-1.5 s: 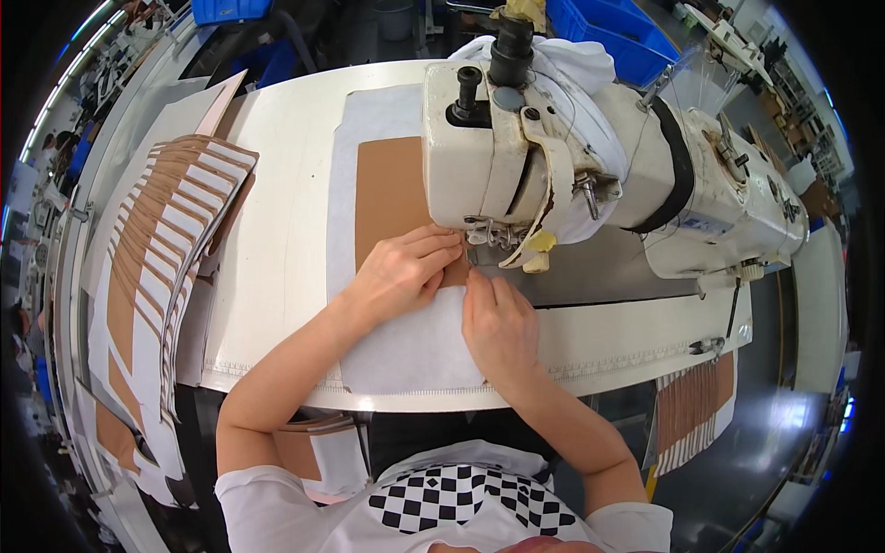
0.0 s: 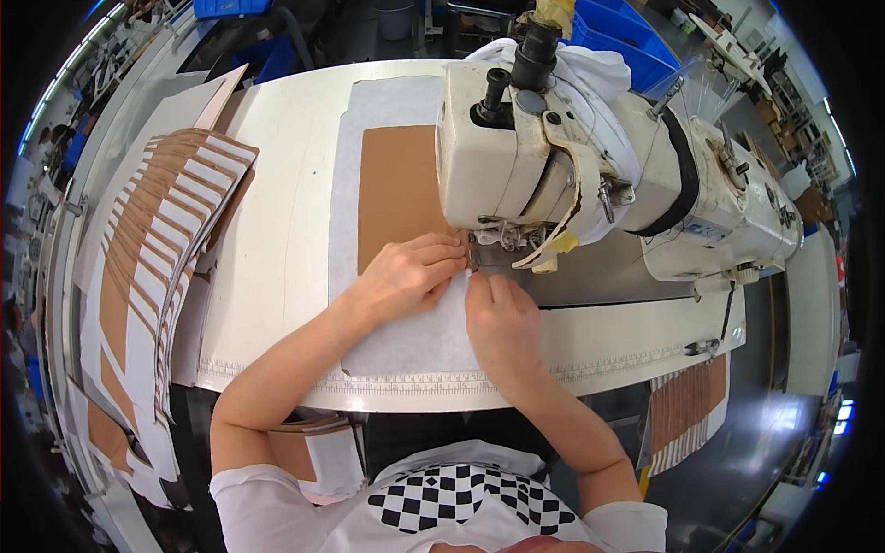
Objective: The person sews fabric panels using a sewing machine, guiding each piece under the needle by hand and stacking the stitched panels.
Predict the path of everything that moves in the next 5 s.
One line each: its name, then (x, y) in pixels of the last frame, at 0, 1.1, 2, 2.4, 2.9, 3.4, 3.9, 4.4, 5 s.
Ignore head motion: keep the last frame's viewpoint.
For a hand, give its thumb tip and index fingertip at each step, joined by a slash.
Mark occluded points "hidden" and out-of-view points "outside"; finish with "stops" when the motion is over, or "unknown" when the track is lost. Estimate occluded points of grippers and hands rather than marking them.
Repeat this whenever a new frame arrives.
brown and white fabric panel: (408, 198) (406, 187) (404, 171) (404, 150) (405, 126) (389, 108) (350, 271) stops
left hand: (442, 271)/(459, 264) (443, 264)/(460, 257) (451, 277)/(460, 264) (452, 278)/(462, 264) (451, 269)/(459, 259) (409, 183)/(414, 153) (413, 398)/(398, 352) (442, 430)/(444, 370) (392, 406)/(365, 350)
right hand: (476, 297)/(475, 286) (476, 287)/(481, 277) (479, 301)/(477, 274) (478, 296)/(479, 279) (475, 292)/(476, 276) (502, 342)/(501, 330) (496, 352)/(490, 336) (468, 362)/(442, 342) (447, 296)/(409, 267)

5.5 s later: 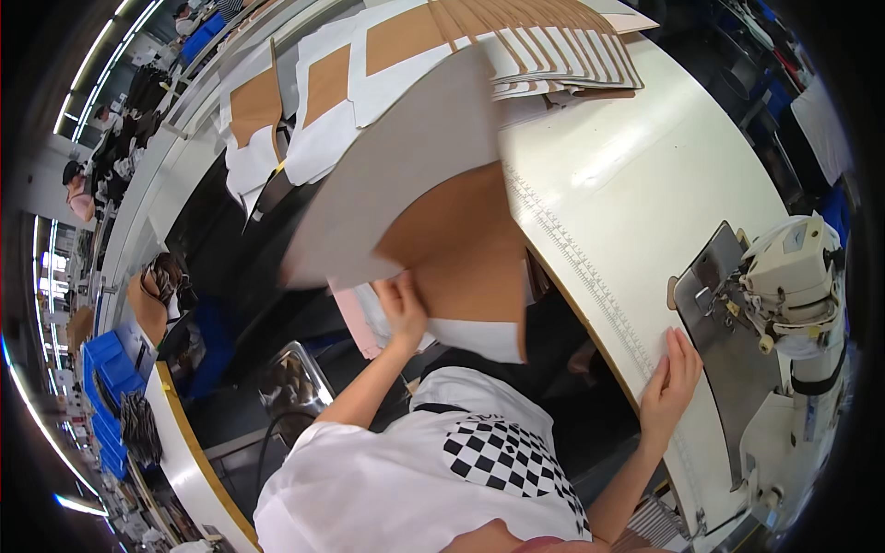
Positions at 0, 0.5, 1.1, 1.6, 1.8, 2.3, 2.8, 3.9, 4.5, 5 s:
brown and white fabric panel: (436, 228) (389, 254) (392, 267) stops
brown and white fabric panel: (404, 37) (404, 37) (404, 37) (403, 37) (404, 37) (371, 12) (627, 266) (623, 328) (621, 334) (625, 326)
left hand: (408, 273)/(403, 264) (369, 282)/(355, 288) (398, 118)/(396, 95) (437, 96)/(442, 86) (447, 92)/(444, 87) outside (656, 239)/(656, 231) (677, 285)/(697, 290) (676, 282)/(693, 292) (678, 275)/(699, 288)
right hand: (669, 359)/(670, 333) (667, 356)/(668, 334) (664, 362)/(666, 340) (661, 364)/(664, 340) (659, 364)/(663, 340) (662, 348)/(666, 325) (584, 364)/(589, 338) (675, 319)/(672, 336) (669, 336)/(683, 327) (673, 336)/(691, 322)

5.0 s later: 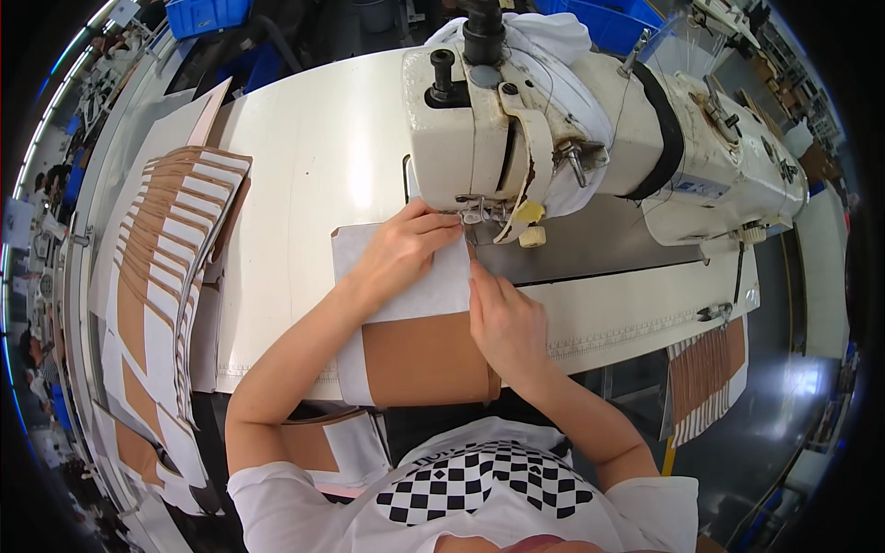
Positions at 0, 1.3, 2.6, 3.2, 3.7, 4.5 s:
brown and white fabric panel: (422, 358) (418, 347) (416, 326) (416, 325) (419, 322) (416, 314)
left hand: (427, 245)/(454, 230) (454, 269)/(462, 250) (453, 260)/(461, 247) (451, 254)/(460, 237) (449, 248)/(455, 232) (449, 259)/(457, 246)
right hand: (480, 292)/(478, 265) (475, 279)/(480, 258) (476, 285)/(482, 261) (475, 271)/(480, 252) (474, 264)/(479, 252) (474, 273)/(478, 252)

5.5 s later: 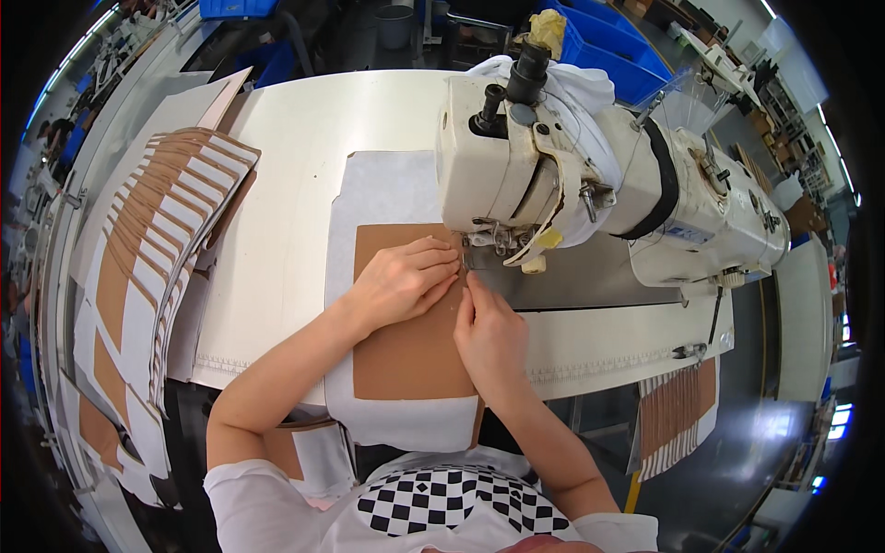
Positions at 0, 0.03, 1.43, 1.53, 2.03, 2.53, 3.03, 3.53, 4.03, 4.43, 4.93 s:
brown and white fabric panel: (408, 318) (408, 318) (409, 288) (409, 283) (404, 276) (407, 265) (406, 256) (407, 243) (405, 233) (408, 225) (408, 226)
left hand: (447, 278)/(455, 265) (448, 277)/(454, 265) (463, 218)/(477, 195) (465, 211)/(476, 187) (455, 197)/(470, 167) (441, 284)/(456, 270) (441, 274)/(457, 261) (439, 277)/(454, 265) (440, 281)/(456, 266) (445, 278)/(458, 262) (444, 287)/(457, 272)

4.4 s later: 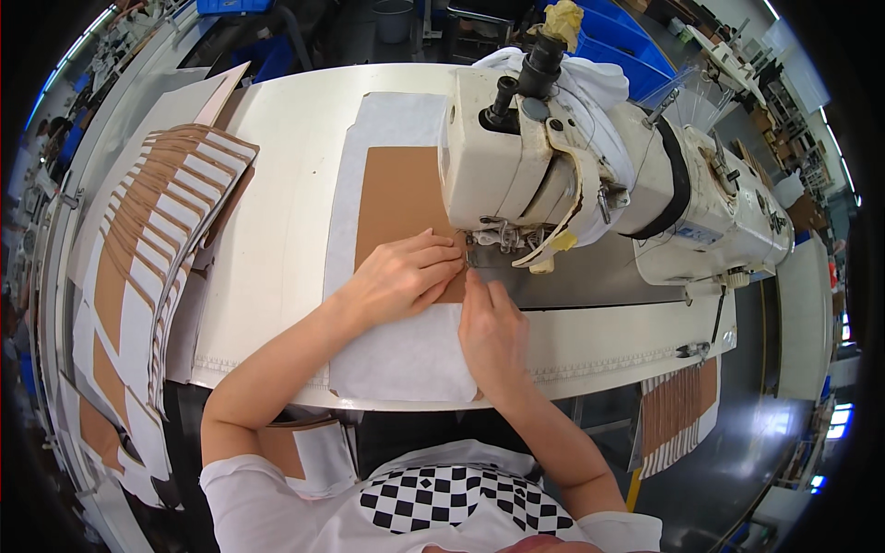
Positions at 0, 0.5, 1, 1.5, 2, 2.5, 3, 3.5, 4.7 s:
brown and white fabric panel: (407, 223) (407, 224) (414, 219) (418, 214) (419, 213) (411, 221) (406, 219) (406, 213) (407, 202)
left hand: (445, 276)/(458, 260) (445, 286)/(458, 270) (453, 287)/(464, 275) (451, 282)/(465, 272) (451, 280)/(467, 271) (432, 277)/(457, 265) (422, 276)/(454, 266) (432, 272)/(456, 256) (434, 266)/(453, 254)
right hand: (467, 295)/(471, 272) (474, 283)/(476, 285) (491, 280)/(493, 285) (499, 268)/(504, 281) (488, 285)/(491, 271) (471, 300)/(476, 278) (465, 302)/(471, 276) (468, 292)/(474, 271) (466, 289)/(468, 272)

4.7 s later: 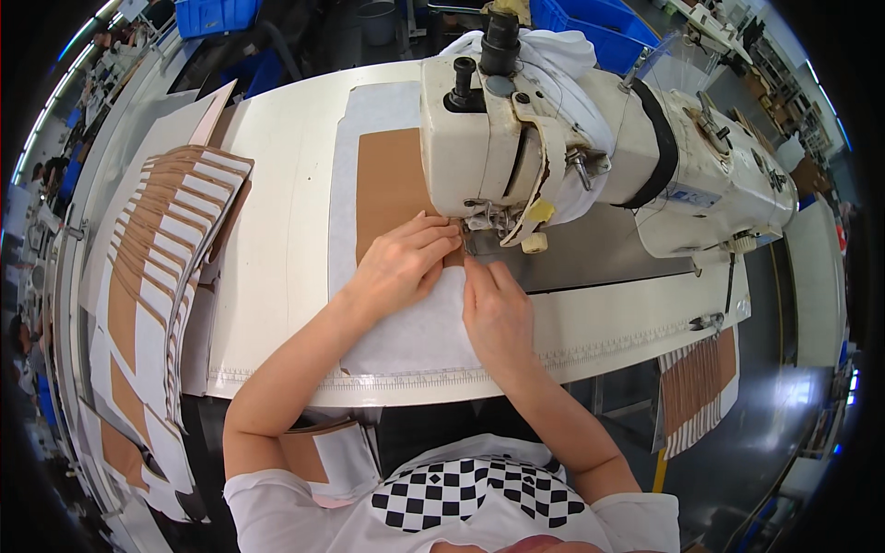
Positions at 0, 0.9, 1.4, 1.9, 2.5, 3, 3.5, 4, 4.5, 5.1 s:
brown and white fabric panel: (404, 196) (404, 197) (405, 200) (404, 191) (401, 179) (398, 172) (394, 155) (390, 124) (324, 143) (342, 276)
left hand: (437, 257)/(454, 244) (433, 210)/(451, 190) (460, 207)/(471, 178) (462, 194)/(471, 149) (440, 189)/(446, 152) (439, 257)/(457, 244) (436, 288)/(457, 277) (429, 250)/(448, 239) (373, 192)/(355, 154) (418, 417)/(427, 380)
right hand: (471, 278)/(472, 261) (468, 279)/(471, 264) (473, 292)/(472, 266) (472, 289)/(471, 259) (477, 297)/(476, 263) (476, 297)/(476, 263) (475, 294)/(473, 267) (484, 293)/(483, 276) (502, 326)/(496, 307) (497, 320)/(489, 303)

